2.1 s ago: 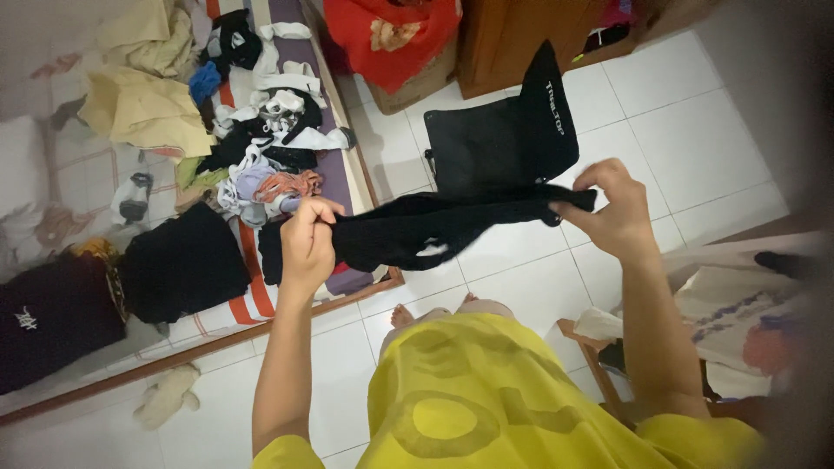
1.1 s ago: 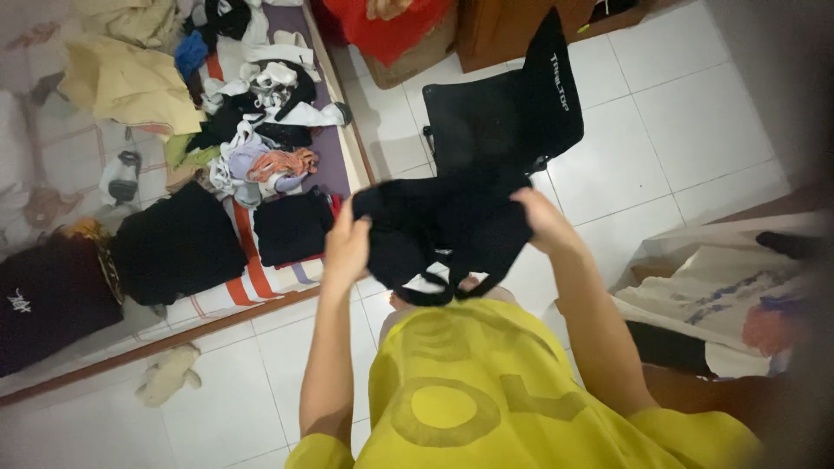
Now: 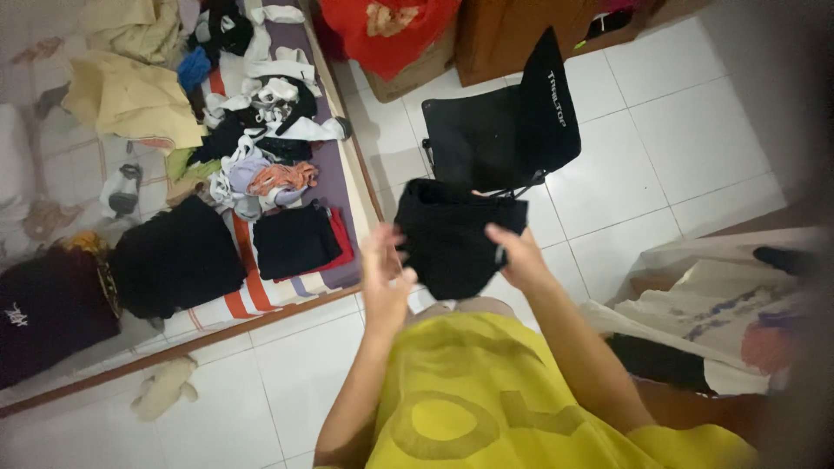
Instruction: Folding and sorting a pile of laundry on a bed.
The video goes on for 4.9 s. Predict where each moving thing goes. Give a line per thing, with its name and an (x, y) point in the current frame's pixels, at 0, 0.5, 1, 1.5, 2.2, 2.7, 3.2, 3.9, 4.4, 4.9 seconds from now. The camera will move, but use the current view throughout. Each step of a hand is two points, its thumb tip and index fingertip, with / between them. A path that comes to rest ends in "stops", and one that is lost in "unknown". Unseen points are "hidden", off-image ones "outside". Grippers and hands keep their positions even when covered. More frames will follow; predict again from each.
black briefs: (456, 241) (483, 273) (394, 263) (252, 266) (215, 209) (232, 205) stops
black Columbia boxer briefs: (224, 135) (224, 135) (224, 135) (224, 135) (224, 135) (231, 140) (235, 153) (218, 157) (192, 145) (278, 127)
left hand: (416, 279)/(394, 222) (450, 286)/(443, 259) (395, 303)/(374, 272) (271, 288)/(263, 281) (281, 258)/(255, 238) (244, 159)/(230, 154) (236, 165)/(205, 151) (137, 201)/(148, 201) (100, 145)/(145, 100) (224, 156)/(202, 104)
right hand: (484, 233)/(477, 201) (488, 247)/(464, 197) (427, 223)/(439, 185) (308, 263)/(323, 241) (277, 218)/(278, 192) (274, 198)/(269, 175) (271, 181)/(267, 164) (289, 86)/(286, 91) (245, 174)/(251, 134) (392, 85)/(376, 43)

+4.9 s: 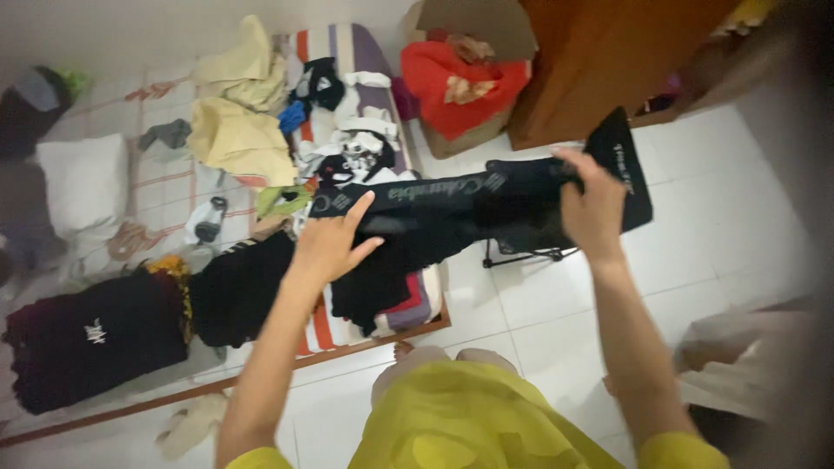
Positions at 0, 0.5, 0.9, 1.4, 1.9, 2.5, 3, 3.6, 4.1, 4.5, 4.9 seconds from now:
black Columbia boxer briefs: (443, 215) (539, 194) (569, 201) (558, 155) (633, 292) (518, 214) (502, 277) (465, 306) (408, 344) (341, 262) (346, 260)
left hand: (379, 239)/(368, 190) (416, 186)/(404, 169) (426, 131)/(411, 116) (393, 125)/(375, 103) (546, 201)/(524, 186) (498, 173)/(504, 130) (434, 256)/(438, 214) (408, 315)/(414, 316) (359, 332)/(362, 345) (301, 298)/(301, 305) (351, 285)/(339, 264)
right hand: (571, 182)/(567, 145) (733, 132)/(695, 123) (769, 140)/(733, 122) (766, 95)/(752, 97) (783, 157)/(786, 112) (540, 237)/(532, 193) (548, 268)/(549, 245) (511, 298)/(504, 301) (442, 310)/(447, 308) (386, 282)/(385, 270) (358, 295)/(350, 266)

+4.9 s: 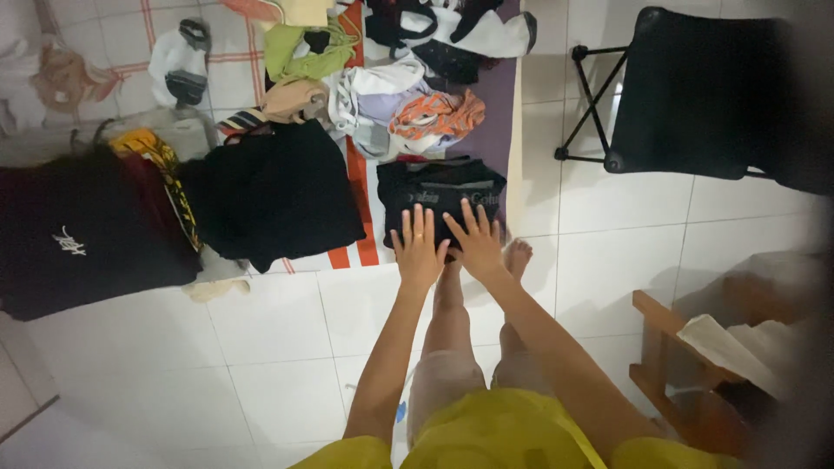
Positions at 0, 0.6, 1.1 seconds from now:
left hand: (445, 241)/(430, 211) (430, 247)/(399, 204) (428, 188)/(400, 162)
right hand: (450, 250)/(445, 213) (444, 256)/(427, 202) (463, 94)/(479, 32)

